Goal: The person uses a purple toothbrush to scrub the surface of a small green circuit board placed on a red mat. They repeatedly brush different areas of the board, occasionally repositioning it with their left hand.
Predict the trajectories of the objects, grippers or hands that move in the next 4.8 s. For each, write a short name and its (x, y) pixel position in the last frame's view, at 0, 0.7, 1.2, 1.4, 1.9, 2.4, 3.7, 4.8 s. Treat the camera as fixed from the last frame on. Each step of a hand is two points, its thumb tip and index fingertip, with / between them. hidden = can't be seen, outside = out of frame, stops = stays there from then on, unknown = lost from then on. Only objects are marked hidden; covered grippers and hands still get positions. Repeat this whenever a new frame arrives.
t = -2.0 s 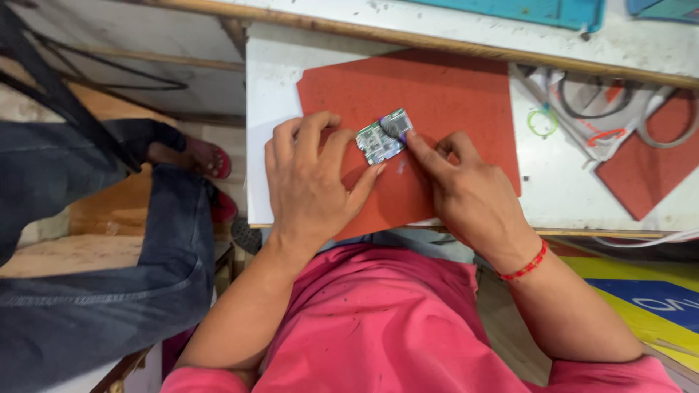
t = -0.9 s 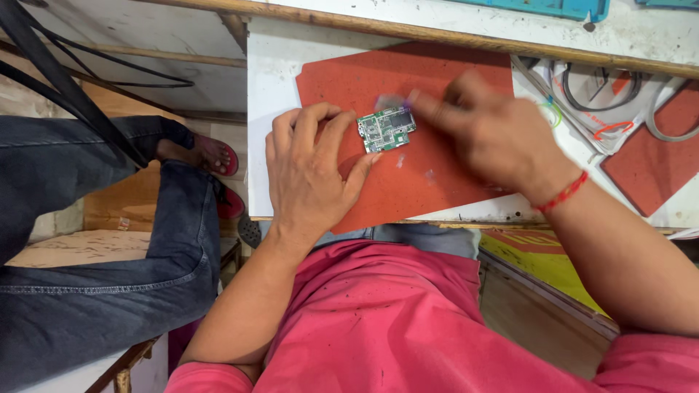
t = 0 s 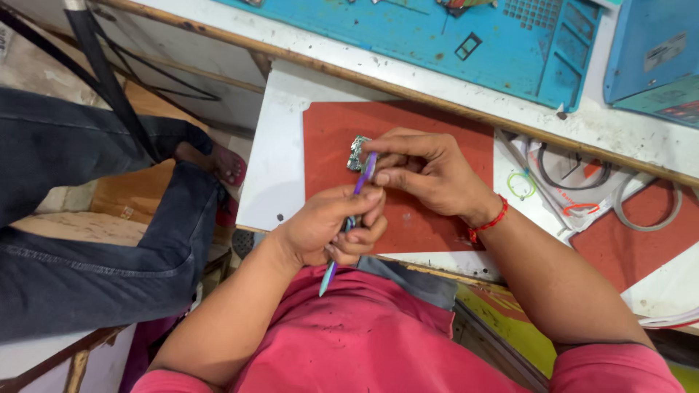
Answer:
purple toothbrush: (356, 196) (349, 196) (330, 195) (343, 177) (344, 169) (331, 178) (360, 196) (351, 181)
small green circuit board: (359, 154) (374, 161) (354, 162) (358, 159) stops
left hand: (374, 191)/(366, 219) (315, 234)/(337, 193) (302, 238)/(316, 192) (312, 212)/(324, 176) (318, 196)/(331, 171) (310, 199)/(323, 181) (340, 237)/(350, 197) (323, 223)/(340, 187)
right hand: (381, 184)/(365, 155) (394, 182)/(393, 147) (376, 180)/(375, 151) (374, 180)/(376, 150) (378, 180)/(380, 154) (382, 183)/(381, 157) (387, 177)/(389, 151) (388, 177)/(383, 149)

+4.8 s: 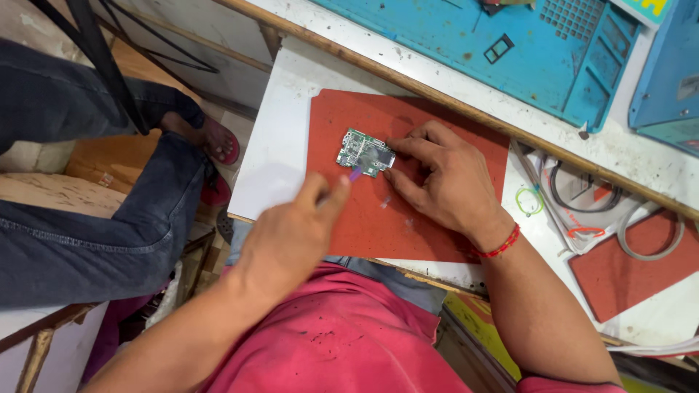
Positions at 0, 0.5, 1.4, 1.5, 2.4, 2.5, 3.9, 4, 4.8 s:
purple toothbrush: (354, 176) (349, 171) (345, 177) (346, 170) (343, 165) (324, 146) (340, 158) (332, 145) (353, 164)
small green circuit board: (366, 153) (366, 154) (365, 168) (367, 159) (364, 145) stops
left hand: (319, 217)/(341, 181) (323, 208)/(340, 176) (318, 212)/(339, 181) (314, 206)/(337, 176) (313, 198)/(335, 173) (300, 180)/(318, 150) (314, 189)/(335, 165) (309, 178)/(326, 152) (324, 206)/(345, 171)
right hand: (393, 176)/(392, 146) (386, 175)/(388, 144) (388, 182)/(389, 155) (390, 182)/(392, 155) (394, 155)/(394, 126) (391, 163)/(392, 130) (386, 169)/(389, 141) stops

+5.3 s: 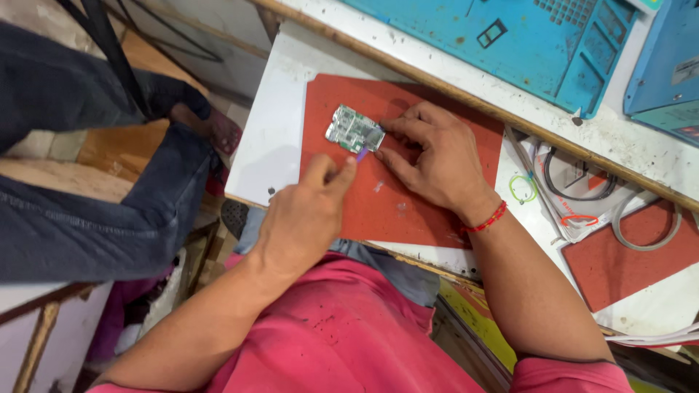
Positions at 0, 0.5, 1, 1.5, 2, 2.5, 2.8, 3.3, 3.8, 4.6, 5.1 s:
purple toothbrush: (359, 156) (356, 150) (353, 155) (330, 131) (327, 127) (329, 126) (321, 123) (319, 152) (335, 133) (346, 153) (337, 156)
left hand: (337, 192)/(353, 163) (335, 188)/(350, 156) (324, 196)/(342, 158) (315, 176)/(328, 146) (305, 161)/(317, 132) (311, 155)/(325, 130) (304, 160)/(314, 130) (301, 194)/(312, 166) (315, 165)/(326, 140) (323, 187)/(341, 157) (312, 190)/(328, 161)
right hand: (383, 155)/(386, 126) (384, 148)/(387, 117) (380, 145)/(386, 111) (378, 147)/(378, 120) (372, 149)/(377, 121) (374, 147)/(379, 120) (375, 147)/(378, 121) (377, 143)/(377, 116) (376, 145)/(378, 119) stops

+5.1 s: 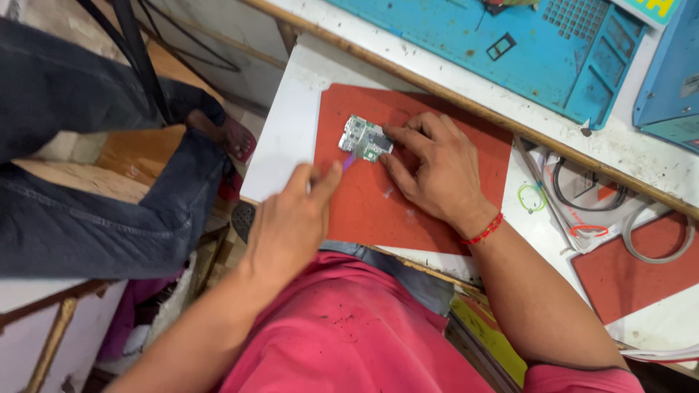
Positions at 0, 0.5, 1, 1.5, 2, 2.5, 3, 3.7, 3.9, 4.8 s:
purple toothbrush: (346, 164) (351, 157) (347, 165) (343, 148) (341, 161) (350, 142) (354, 138) (352, 131) (366, 163) (358, 146)
small green circuit board: (366, 139) (365, 140) (366, 144) (365, 142) (371, 143) (377, 137) stops
left hand: (321, 197)/(337, 168) (328, 194)/(343, 164) (324, 199)/(341, 166) (321, 182)/(333, 154) (321, 191)/(337, 163) (330, 170)/(344, 148) (331, 172)/(344, 142) (331, 170)/(344, 143) (339, 194)/(360, 166) (336, 183)/(349, 154)
right hand: (387, 160)/(389, 133) (387, 160)/(389, 132) (387, 160)/(389, 133) (385, 163)/(387, 137) (394, 156)/(391, 129) (390, 163)/(390, 128) (388, 157)/(388, 123) (391, 157)/(395, 122) (393, 155)/(396, 116) (403, 150)/(401, 119)

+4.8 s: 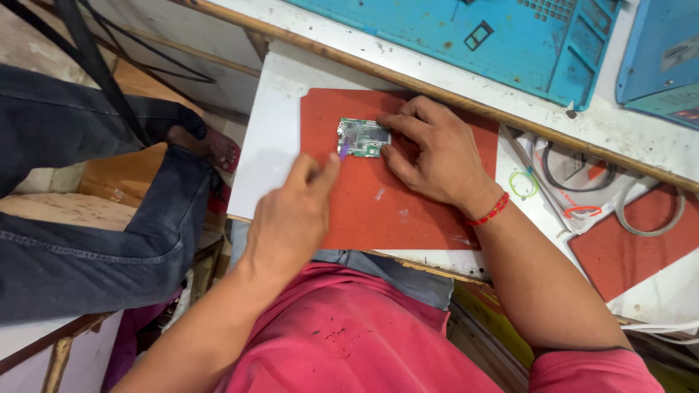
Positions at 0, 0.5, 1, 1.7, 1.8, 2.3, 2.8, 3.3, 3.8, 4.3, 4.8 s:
purple toothbrush: (343, 152) (345, 141) (352, 153) (339, 148) (339, 153) (357, 148) (353, 138) (342, 175) (340, 150) (337, 132) (332, 147)
left hand: (324, 191)/(335, 161) (328, 173)/(337, 147) (327, 190)/(345, 155) (322, 175)/(333, 151) (321, 188)/(335, 160) (337, 176)/(351, 153) (335, 163)/(347, 147) (322, 201)/(338, 179) (321, 180)/(332, 159) (320, 160)/(329, 142) (317, 173)/(325, 153)
right hand: (389, 151)/(383, 121) (389, 148)/(385, 119) (388, 137)/(386, 107) (387, 155)/(384, 125) (388, 157)/(386, 127) (386, 151)/(386, 123) (387, 152)/(386, 123) (391, 150)/(386, 121) (388, 151)/(383, 123) (385, 152)/(383, 127) (384, 153)/(380, 127)

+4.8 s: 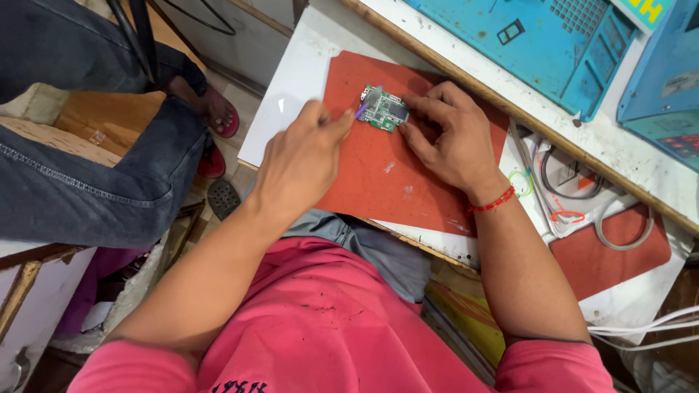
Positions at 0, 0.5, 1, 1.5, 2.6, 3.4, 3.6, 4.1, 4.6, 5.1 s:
purple toothbrush: (358, 112) (361, 102) (362, 131) (361, 117) (364, 131) (358, 141) (360, 104) (363, 105) (358, 136) (352, 106)
left hand: (339, 135)/(350, 118) (343, 126)/(352, 110) (336, 161)/(355, 137) (341, 143)/(354, 121) (337, 164)/(354, 137) (336, 173)/(352, 145) (337, 132)/(350, 109) (338, 136)/(354, 110) (327, 167)/(347, 138) (337, 125)/(348, 110)

